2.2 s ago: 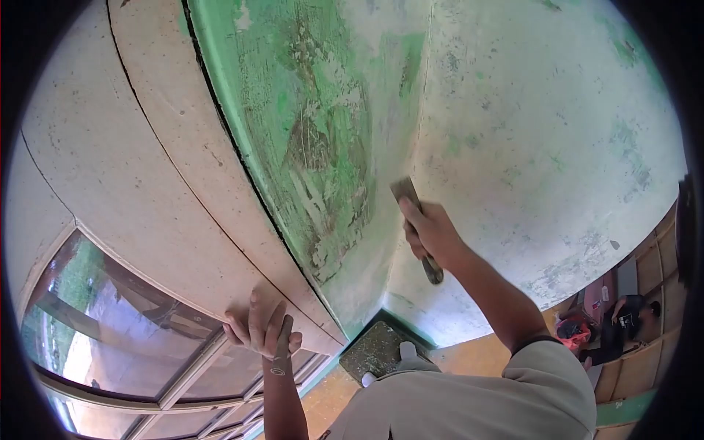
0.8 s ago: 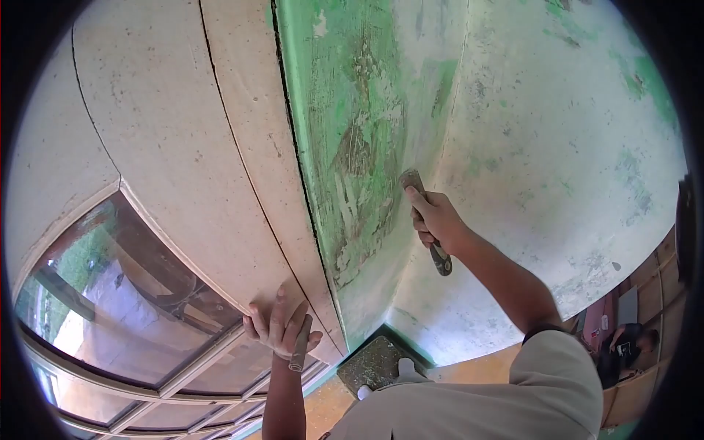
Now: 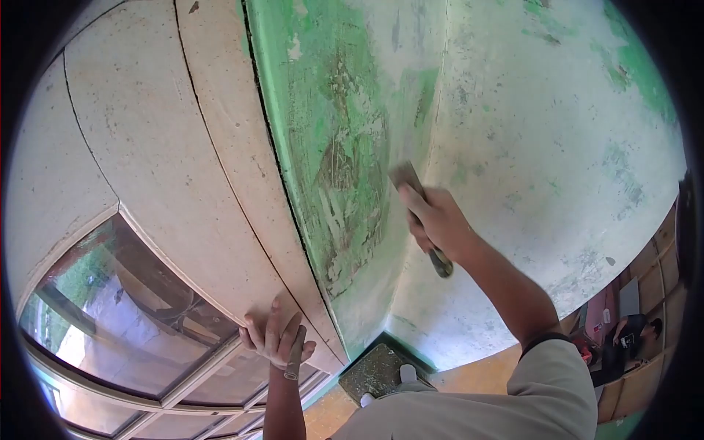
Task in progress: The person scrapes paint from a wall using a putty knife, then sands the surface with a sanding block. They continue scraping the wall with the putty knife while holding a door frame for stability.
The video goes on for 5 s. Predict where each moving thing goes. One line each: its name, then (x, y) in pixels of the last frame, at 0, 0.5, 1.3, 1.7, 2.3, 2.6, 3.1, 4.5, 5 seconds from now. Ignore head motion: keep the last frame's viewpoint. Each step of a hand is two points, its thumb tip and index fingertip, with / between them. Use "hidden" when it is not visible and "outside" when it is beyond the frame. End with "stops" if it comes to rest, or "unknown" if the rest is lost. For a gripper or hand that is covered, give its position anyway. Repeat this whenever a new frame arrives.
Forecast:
putty knife with green handle: (421, 219) (407, 183) (437, 251) (436, 246) (427, 225) (384, 191) (410, 240) (443, 299) (490, 193)
rolled piece of sandpaper: (296, 352) (295, 353) (296, 353) (296, 352) (296, 351) (296, 352) (296, 352) (298, 352) (306, 319)
left hand: (314, 342)/(296, 315) (314, 342)/(297, 316) (313, 341)/(298, 317) (314, 342)/(298, 316) (313, 339)/(299, 319) (314, 341)/(298, 316) (312, 340)/(297, 317) (310, 341)/(291, 320) (316, 304)/(280, 273)
right hand: (404, 188)/(418, 219) (388, 152)/(407, 187) (412, 214)/(426, 239) (417, 219)/(427, 245) (403, 196)/(419, 225) (360, 164)/(382, 194) (388, 209)/(403, 236) (438, 298)/(435, 289) (514, 204)/(499, 196)

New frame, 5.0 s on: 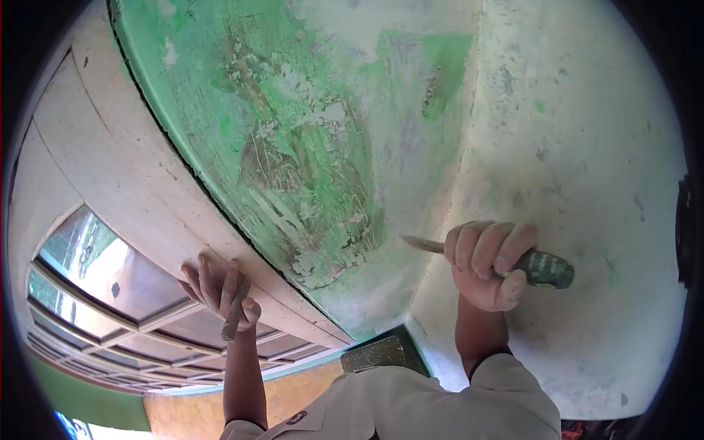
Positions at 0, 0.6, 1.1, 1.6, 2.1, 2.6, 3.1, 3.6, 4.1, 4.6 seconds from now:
putty knife with green handle: (486, 255) (477, 226) (452, 213) (452, 225) (455, 230) (441, 217) (454, 228) (457, 222) (417, 208) (463, 230)
right hand: (513, 294)/(503, 263) (504, 220)/(498, 230) (479, 212)/(474, 221) (469, 226)/(463, 227) (498, 244)/(486, 243) (481, 229)/(472, 228) (491, 232)/(480, 232) (499, 224)/(486, 229) (458, 209)/(449, 222) (490, 236)/(475, 232)

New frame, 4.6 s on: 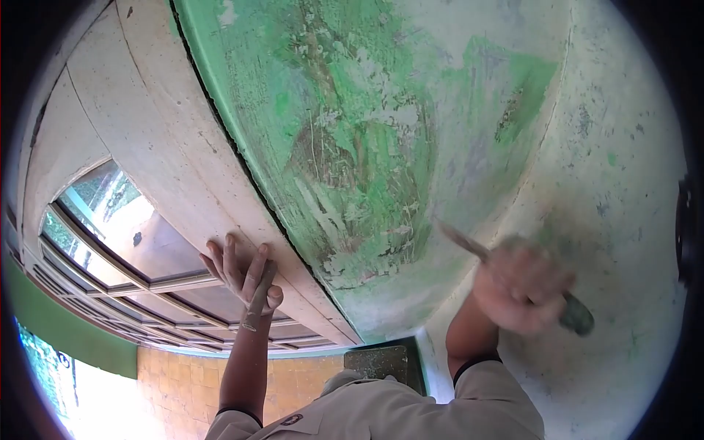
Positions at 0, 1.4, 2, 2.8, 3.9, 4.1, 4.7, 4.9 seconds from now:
putty knife with green handle: (515, 275) (513, 265) (490, 270) (459, 237) (490, 256) (500, 272) (384, 343) (405, 355)
right hand: (541, 288)/(525, 278) (539, 279)/(530, 282) (501, 271)/(502, 279) (482, 242)/(481, 257) (515, 262)/(511, 269) (499, 267)/(498, 273) (379, 341)/(383, 338) (410, 352)/(417, 339)

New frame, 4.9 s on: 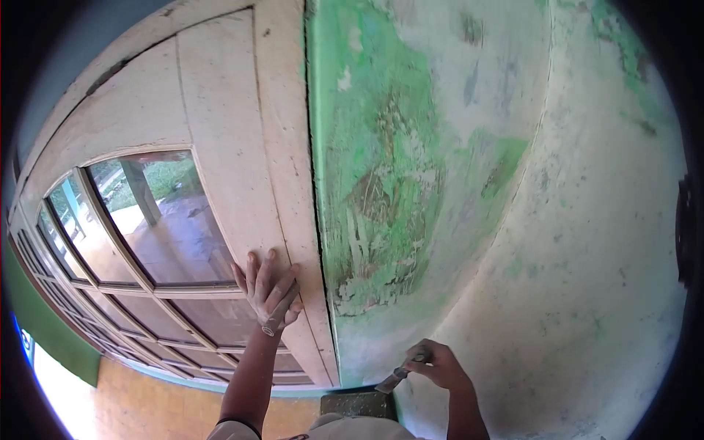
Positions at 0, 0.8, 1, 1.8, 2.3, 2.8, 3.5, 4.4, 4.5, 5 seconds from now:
putty knife with green handle: (404, 370) (419, 391) (377, 413) (416, 353) (427, 334) (423, 346) (416, 302) (417, 304) (431, 306) (424, 305)
rolled piece of sandpaper: (280, 310) (259, 303) (269, 291) (278, 290) (274, 292) (275, 292) (273, 294) (278, 295) (276, 296) (272, 295)
left hand: (301, 302)/(293, 267) (277, 287)/(284, 260) (282, 274)/(286, 245) (293, 269)/(299, 246) (291, 271)/(297, 245) (291, 269)/(296, 245) (288, 269)/(294, 249) (290, 269)/(294, 253) (287, 269)/(292, 256) (285, 270)/(290, 259)
right hand: (408, 366)/(413, 356) (424, 414)/(414, 390) (384, 422)/(376, 397) (419, 325)/(411, 334) (427, 300)/(424, 319) (429, 305)/(425, 324) (416, 275)/(414, 296) (420, 272)/(418, 293) (433, 273)/(430, 294) (425, 272)/(421, 294)

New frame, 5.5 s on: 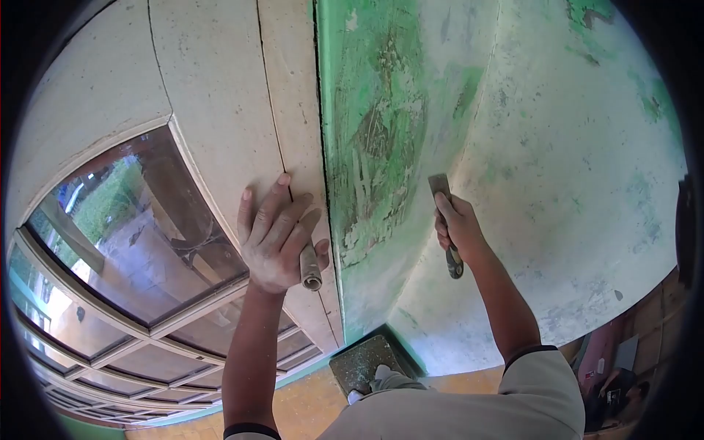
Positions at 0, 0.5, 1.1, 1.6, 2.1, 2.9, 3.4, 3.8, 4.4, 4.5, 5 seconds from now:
putty knife with green handle: (447, 225) (433, 179) (432, 174) (423, 175) (395, 366) (413, 309) (495, 247) (516, 193) (506, 165) (483, 157) (504, 170)
rolled piece of sandpaper: (309, 265) (301, 269) (301, 270) (303, 270) (306, 266) (319, 257) (318, 253) (317, 248) stops
left hand: (323, 231)/(311, 219) (324, 238)/(310, 219) (321, 239)/(309, 223) (321, 239)/(310, 223) (314, 232)/(307, 222) (320, 229)/(300, 239) (318, 221)/(294, 231) (323, 214)/(295, 227) (329, 211)/(294, 216) (330, 211)/(295, 216) unknown
right hand: (438, 198)/(440, 220) (425, 147)/(429, 180) (424, 139)/(429, 174) (410, 143)/(415, 173) (387, 354)/(386, 357) (429, 327)/(425, 309) (512, 229)/(499, 221) (533, 190)/(520, 189) (514, 158)/(509, 163) (483, 146)/(487, 153) (497, 158)/(502, 165)

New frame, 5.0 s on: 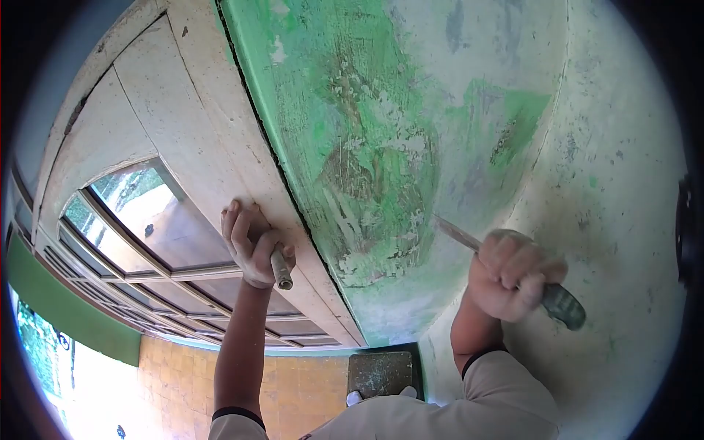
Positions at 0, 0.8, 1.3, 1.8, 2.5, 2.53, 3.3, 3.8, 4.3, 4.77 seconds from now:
putty knife with green handle: (509, 269) (512, 263) (458, 227) (374, 334) (418, 351) (420, 352) (363, 403) (360, 373) (371, 377) (381, 380)
rolled piece of sandpaper: (280, 268) (281, 268) (280, 268) (282, 266) (338, 378) (339, 380) (349, 375) (346, 375) (348, 383) (363, 398)
right hand: (504, 248)/(511, 259) (527, 250)/(525, 261) (471, 217)/(474, 227) (366, 344)/(375, 338) (440, 361)/(449, 352) (443, 363)/(452, 353) (366, 421)/(353, 403) (345, 392)/(353, 382) (357, 390)/(359, 382) (372, 386)/(371, 376)

